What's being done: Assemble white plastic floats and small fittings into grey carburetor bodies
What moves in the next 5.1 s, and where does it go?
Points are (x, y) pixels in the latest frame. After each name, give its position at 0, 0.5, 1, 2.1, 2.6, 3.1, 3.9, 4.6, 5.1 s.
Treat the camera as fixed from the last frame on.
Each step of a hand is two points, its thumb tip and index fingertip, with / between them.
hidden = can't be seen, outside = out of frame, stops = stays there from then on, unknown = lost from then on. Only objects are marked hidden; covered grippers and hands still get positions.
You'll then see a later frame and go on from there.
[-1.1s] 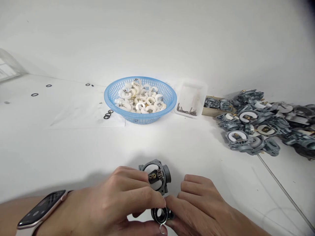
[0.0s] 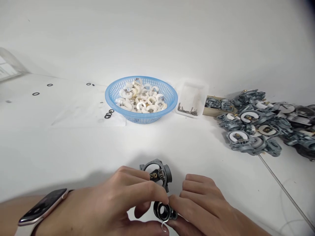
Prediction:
left hand: outside/(164, 211) outside/(169, 210) outside/(168, 212) outside/(169, 209) outside/(171, 210) outside/(169, 211) outside/(169, 214) outside/(167, 217) outside/(170, 215)
right hand: (171, 213)/(172, 214) (172, 216)/(169, 214) (174, 216)/(176, 222) unknown

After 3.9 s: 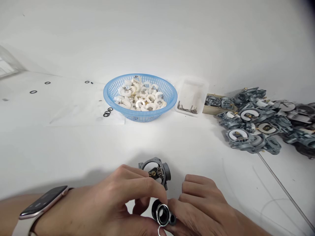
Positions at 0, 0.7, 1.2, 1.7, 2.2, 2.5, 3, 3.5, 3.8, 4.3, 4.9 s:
black cylindrical fitting with silver ring: (162, 213) (162, 214) (162, 214) (162, 214) (162, 214) (162, 214) (162, 214) (179, 203) (177, 192) (176, 187) (176, 188)
left hand: outside/(167, 212) outside/(165, 215) outside/(168, 213) outside/(167, 216) outside/(167, 212) outside/(165, 216) outside/(164, 215) (147, 195)/(151, 204) (143, 190)/(145, 201) (150, 187)/(147, 195) (148, 188)/(145, 199)

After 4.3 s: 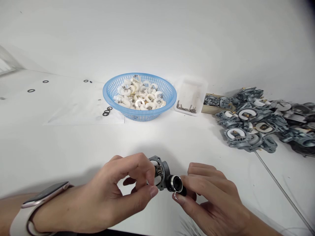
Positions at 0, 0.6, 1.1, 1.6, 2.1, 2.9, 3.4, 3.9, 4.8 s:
black cylindrical fitting with silver ring: (175, 184) (175, 185) (168, 184) (167, 183) (170, 186) (165, 199) stops
left hand: (150, 184)/(146, 191) (148, 186)/(145, 195) (147, 186)/(145, 195) (153, 186)/(149, 190) (157, 192)/(150, 201) (159, 221)/(151, 216) (166, 205)/(157, 195) (160, 221)/(152, 216) (159, 228)/(151, 215)
right hand: (178, 186)/(178, 193) (177, 185)/(177, 193) (174, 188)/(172, 194) (173, 188)/(170, 194) (173, 188)/(178, 202) (169, 194)/(183, 223) unknown

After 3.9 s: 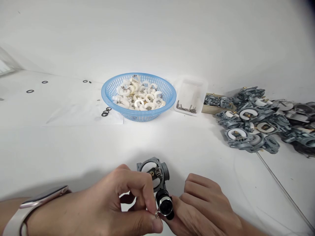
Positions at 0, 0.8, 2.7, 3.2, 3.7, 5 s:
left hand: (158, 227)/(151, 221) (157, 234)/(150, 220) outside/(149, 224) (160, 235)/(148, 225) (161, 232)/(149, 223) outside/(147, 219)

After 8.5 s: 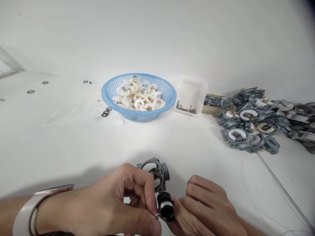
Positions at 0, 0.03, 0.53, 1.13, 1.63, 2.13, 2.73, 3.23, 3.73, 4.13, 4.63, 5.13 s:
black cylindrical fitting with silver ring: (166, 207) (166, 207) (166, 208) (170, 200) (168, 153) (169, 151) stops
right hand: (168, 190)/(185, 225) (169, 190)/(185, 226) (168, 192)/(181, 222) (172, 192)/(180, 219) (175, 155)/(174, 158) (175, 151)/(173, 150) (166, 176)/(159, 168) (165, 178)/(159, 169) (161, 179)/(159, 170) (163, 177)/(160, 168) (172, 166)/(167, 159) (172, 168)/(166, 160)

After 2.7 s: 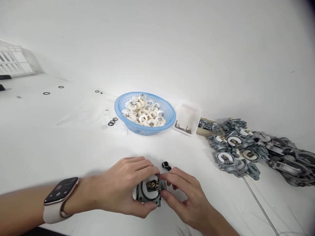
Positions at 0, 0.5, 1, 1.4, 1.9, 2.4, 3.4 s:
left hand: (151, 199)/(161, 179) (153, 202)/(159, 180) (153, 199)/(161, 180) (157, 211)/(162, 177) (145, 169)/(151, 177) (147, 163)/(150, 169) (153, 182)/(149, 187)
right hand: (163, 188)/(158, 179) (162, 189)/(158, 180) (159, 190)/(158, 181) (161, 188)/(159, 179) (169, 179)/(165, 172) (169, 180)/(165, 172) (171, 181)/(167, 173)

